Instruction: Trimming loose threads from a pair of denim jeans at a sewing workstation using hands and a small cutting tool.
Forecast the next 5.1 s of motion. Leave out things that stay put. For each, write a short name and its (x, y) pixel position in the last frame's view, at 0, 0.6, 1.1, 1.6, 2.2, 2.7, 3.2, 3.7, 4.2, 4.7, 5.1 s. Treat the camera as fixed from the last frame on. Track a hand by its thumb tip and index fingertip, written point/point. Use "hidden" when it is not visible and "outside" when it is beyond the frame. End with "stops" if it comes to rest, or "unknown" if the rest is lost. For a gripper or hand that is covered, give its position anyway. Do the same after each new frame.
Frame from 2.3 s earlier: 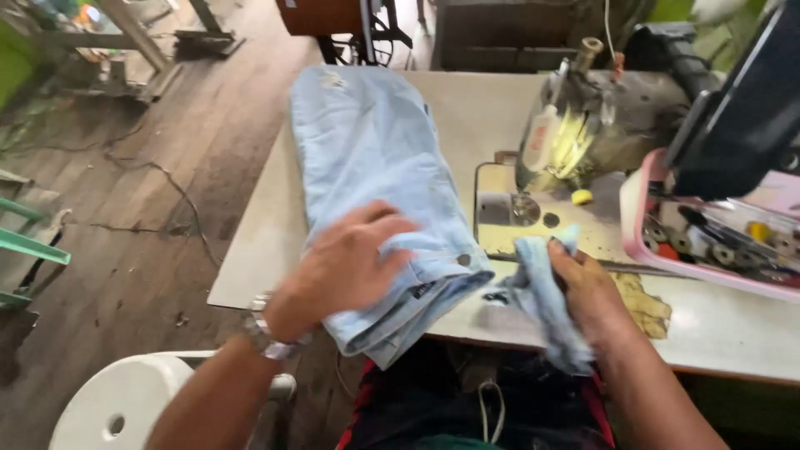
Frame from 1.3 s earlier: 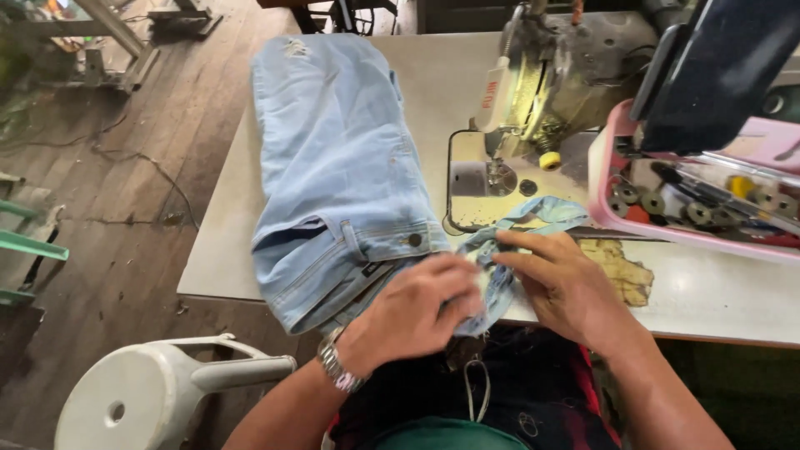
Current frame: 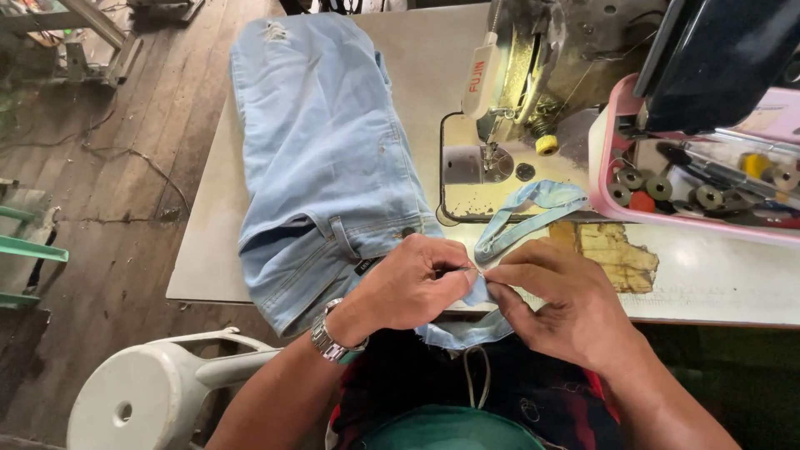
left hand: (471, 275)/(446, 294) (472, 282)/(452, 295) (469, 292)/(447, 306) (449, 283)/(443, 303) (463, 312)/(447, 325) (464, 316)/(479, 321) (462, 313)/(431, 312) (469, 285)/(426, 303) (464, 317)/(461, 308) (473, 310)/(475, 307) (476, 305)/(480, 301)
right hand: (492, 287)/(487, 277) (532, 291)/(524, 297) (548, 239)/(541, 255) (514, 294)/(515, 285) (517, 258)/(518, 271) (491, 280)/(497, 292) (467, 308)/(471, 296) (499, 300)/(499, 280) (510, 296)/(504, 281) (481, 293)/(490, 304) (489, 307)/(484, 283)

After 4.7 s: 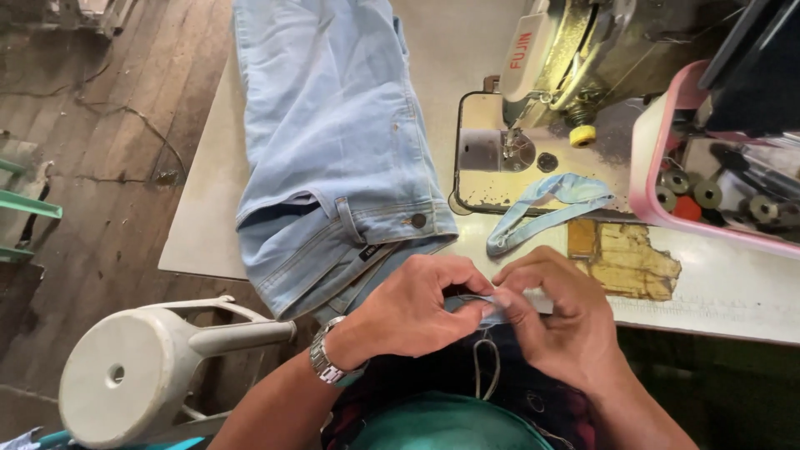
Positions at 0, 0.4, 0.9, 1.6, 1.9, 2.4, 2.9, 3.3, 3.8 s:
left hand: (485, 306)/(486, 303) (489, 301)/(492, 297) (488, 304)/(491, 301) (476, 297)/(484, 296) (478, 302)/(486, 299) (472, 294)/(473, 288) (476, 300)/(479, 298) (477, 293)/(483, 297) (472, 302)/(481, 305)
right hand: (496, 290)/(504, 302) (504, 306)/(501, 280) (540, 292)/(514, 254) (495, 300)/(497, 281) (601, 245)/(567, 274) (507, 296)/(506, 279) (499, 297)/(495, 295) (496, 300)/(497, 290) (576, 262)/(543, 282)

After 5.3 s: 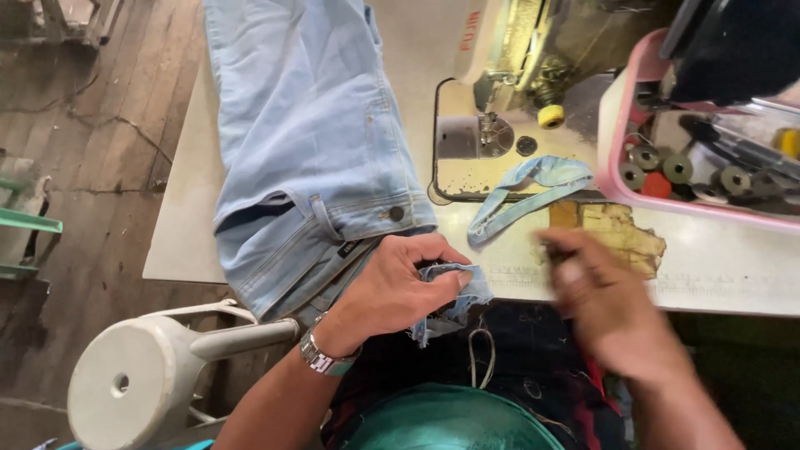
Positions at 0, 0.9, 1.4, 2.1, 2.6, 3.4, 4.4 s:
cut-off denim hem loop: (450, 300) (457, 305) (466, 306) (465, 321) (455, 297) (470, 317) (468, 318)
small dark thread snips: (555, 260) (506, 280) (535, 275) (534, 287) (519, 304) (554, 306) (534, 307)
left hand: (467, 274)/(470, 276) (473, 278)/(476, 280) (481, 291)/(491, 277) (474, 302)/(470, 296) (477, 301)/(476, 297) (488, 298)/(483, 297) (480, 306)/(488, 301)
right hand: (563, 263)/(543, 242) (496, 288)/(491, 291) (500, 287)/(501, 263) (498, 300)/(505, 313) (481, 301)/(486, 287) (516, 300)/(514, 288) (501, 296)/(506, 297)

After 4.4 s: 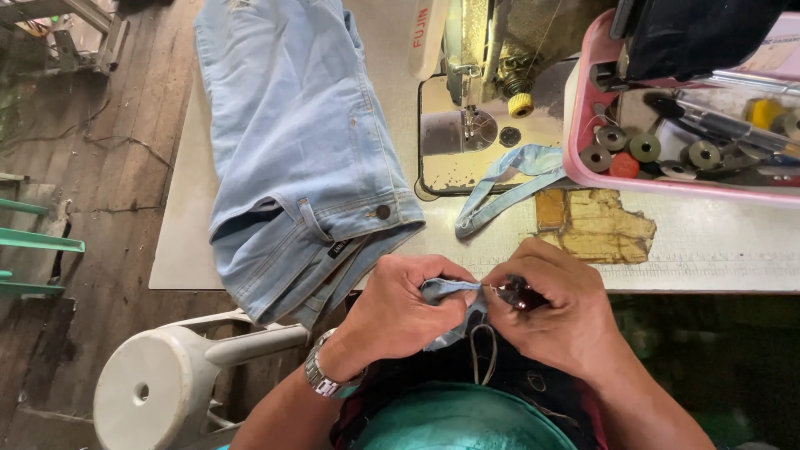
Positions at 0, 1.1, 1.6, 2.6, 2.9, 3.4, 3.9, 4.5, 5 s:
cut-off denim hem loop: (455, 309) (454, 308) (459, 302) (452, 300) (469, 299) (445, 306) (456, 315) (450, 309) (448, 302)
small dark thread snips: (518, 294) (555, 261) (538, 262) (503, 282) (576, 235) (515, 277) (558, 247) (505, 283) (508, 285)
left hand: (467, 296)/(475, 291) (464, 292)/(472, 279) (452, 292)/(461, 280) (462, 287)/(474, 277) (459, 290)/(466, 280) (428, 275)/(441, 287) (463, 299)/(455, 296) (469, 302)/(472, 293) (461, 302)/(430, 314)
right hand: (485, 285)/(490, 286) (521, 264)/(515, 260) (497, 268)/(501, 261) (462, 280)/(471, 276) (534, 239)/(525, 255) (474, 292)/(476, 266) (513, 256)/(516, 269) (461, 292)/(464, 275) (476, 268)/(477, 276)

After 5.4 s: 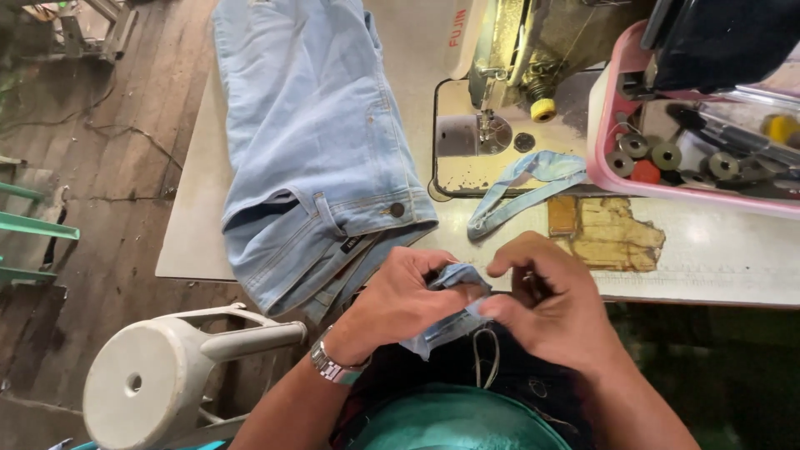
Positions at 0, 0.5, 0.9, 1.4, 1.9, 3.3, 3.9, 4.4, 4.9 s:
cut-off denim hem loop: (450, 309) (449, 301) (457, 304) (431, 306) (438, 317) (451, 308) (423, 294) (446, 310) (449, 302)
small dark thread snips: (530, 284) (543, 255) (538, 272) (496, 302) (613, 244) (515, 293) (504, 299) (545, 286) (518, 312)
left hand: (478, 290)/(465, 297) (475, 279)/(468, 284) (423, 296)/(422, 297) (429, 303)/(441, 307) (431, 316)/(428, 325) (438, 306)/(438, 306) (430, 283)/(437, 280) (440, 307)/(440, 310) (450, 301)/(452, 303)
right hand: (487, 293)/(496, 278) (514, 258)/(508, 257) (511, 277)/(508, 300) (473, 318)/(468, 299) (568, 241)/(560, 267) (469, 299)/(484, 312) (470, 301)/(466, 277) (501, 283)/(506, 296) (478, 298)/(474, 287)

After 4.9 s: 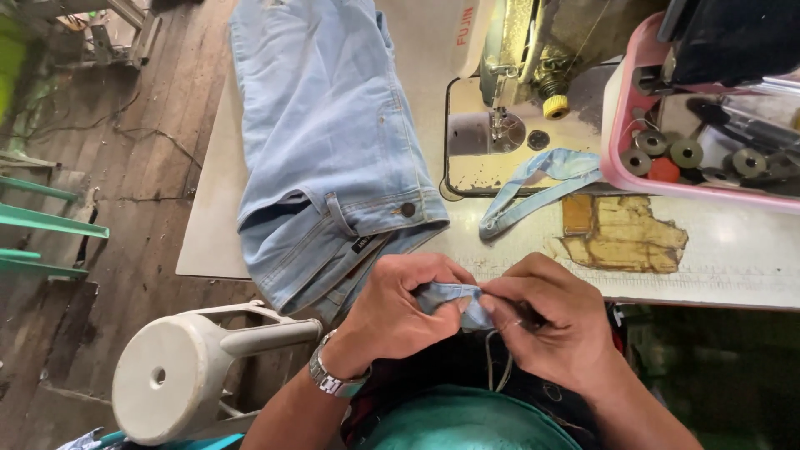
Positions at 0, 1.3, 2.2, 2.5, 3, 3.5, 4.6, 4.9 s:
cut-off denim hem loop: (458, 304) (464, 301) (466, 301) (464, 303) (469, 304) (475, 307) (447, 304) (444, 302)
small dark thread snips: (528, 314) (554, 301) (527, 306) (504, 307) (530, 303) (551, 269) (531, 307) (513, 317)
left hand: (458, 302)/(460, 304) (467, 297)/(475, 293) (468, 296)/(460, 307) (468, 301)/(447, 311) (482, 300)/(439, 311) (480, 310)/(472, 312) (455, 301)/(458, 297) (456, 307)/(459, 306)
right hand: (487, 299)/(482, 288) (504, 298)/(500, 281) (491, 292)/(486, 283) (489, 297)/(484, 290) (489, 296)/(489, 289) (537, 279)/(514, 281) (484, 303)/(478, 287) (474, 297)/(469, 291)

